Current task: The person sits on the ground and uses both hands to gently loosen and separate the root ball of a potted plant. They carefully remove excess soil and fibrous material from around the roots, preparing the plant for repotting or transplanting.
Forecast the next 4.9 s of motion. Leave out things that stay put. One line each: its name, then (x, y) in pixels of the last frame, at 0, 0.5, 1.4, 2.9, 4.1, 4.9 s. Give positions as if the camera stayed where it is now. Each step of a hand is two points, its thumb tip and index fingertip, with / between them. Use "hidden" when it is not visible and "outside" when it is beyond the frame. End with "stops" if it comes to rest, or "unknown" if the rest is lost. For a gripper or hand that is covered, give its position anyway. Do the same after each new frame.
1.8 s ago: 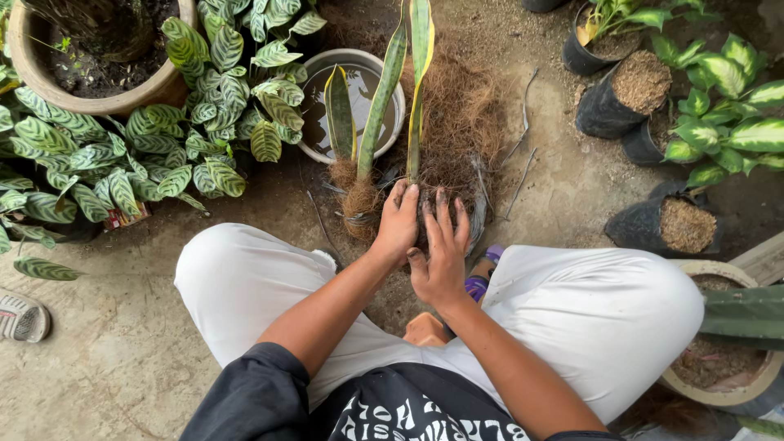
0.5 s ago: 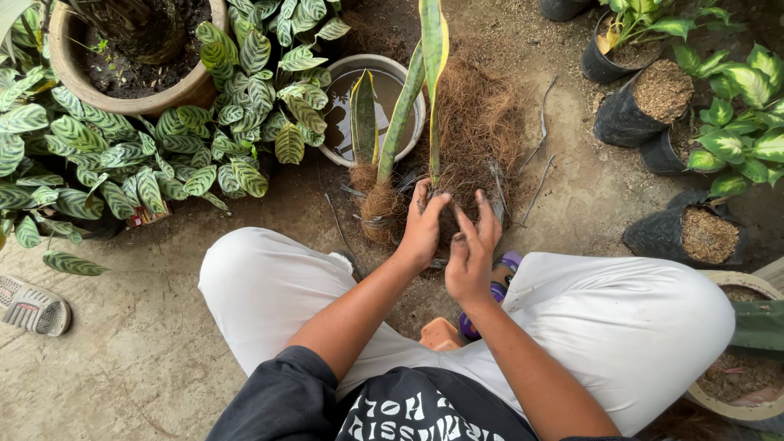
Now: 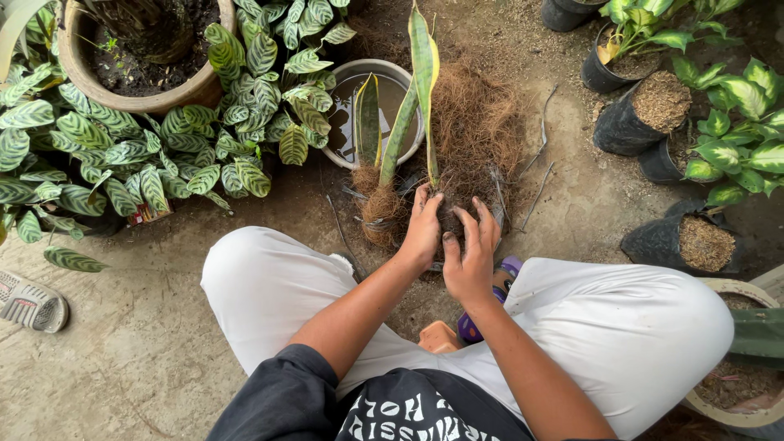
left hand: (438, 197)/(440, 185) (443, 199)/(438, 182) (441, 199)/(438, 181) (438, 190)/(444, 194) (441, 199)/(446, 198) (442, 201)/(447, 202)

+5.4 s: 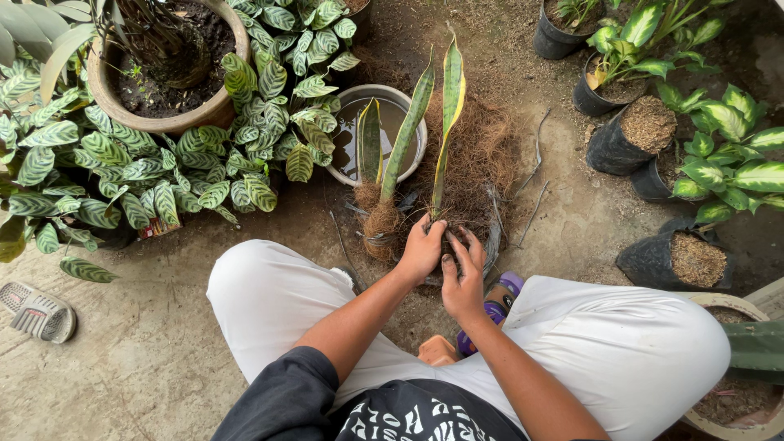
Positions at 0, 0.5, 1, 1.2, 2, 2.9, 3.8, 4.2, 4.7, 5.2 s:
right hand: (445, 255)/(449, 236) (458, 250)/(454, 234) (450, 254)/(453, 236) (438, 261)/(447, 236) (442, 269)/(455, 232) (453, 258)/(458, 225) (443, 260)/(452, 228) (461, 256)/(472, 221) (437, 273)/(447, 239) (451, 261)/(457, 228)

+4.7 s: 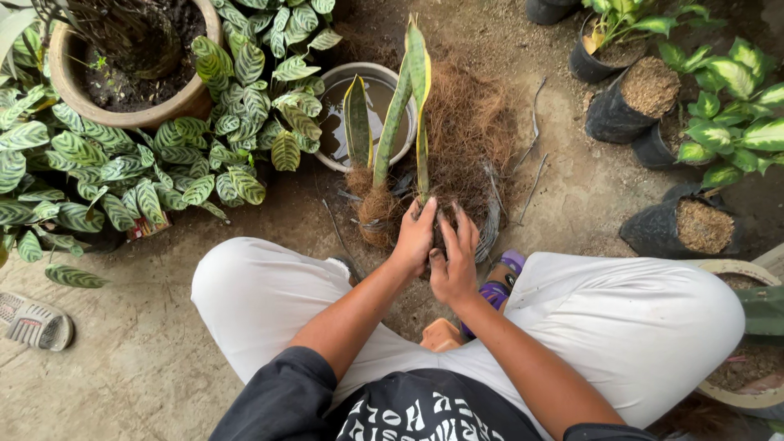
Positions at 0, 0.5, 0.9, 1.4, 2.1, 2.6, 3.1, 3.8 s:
single-leaf snake plant with dark soil root ball: (423, 167) (433, 164) (432, 165) (437, 162) (438, 160) (437, 160) (435, 162) (447, 165)
left hand: (432, 200)/(438, 205) (437, 200)/(443, 194) (447, 217)/(446, 198) (446, 206)/(451, 193) (439, 199)/(450, 192) (438, 199)/(449, 196) (439, 200)/(452, 202) (446, 207)/(460, 203)
right hand: (432, 253)/(441, 217) (446, 240)/(451, 204) (450, 242)/(454, 208) (462, 238)/(470, 198) (452, 240)/(459, 204) (453, 242)/(457, 203) (451, 243)/(457, 206) (455, 245)/(462, 209)

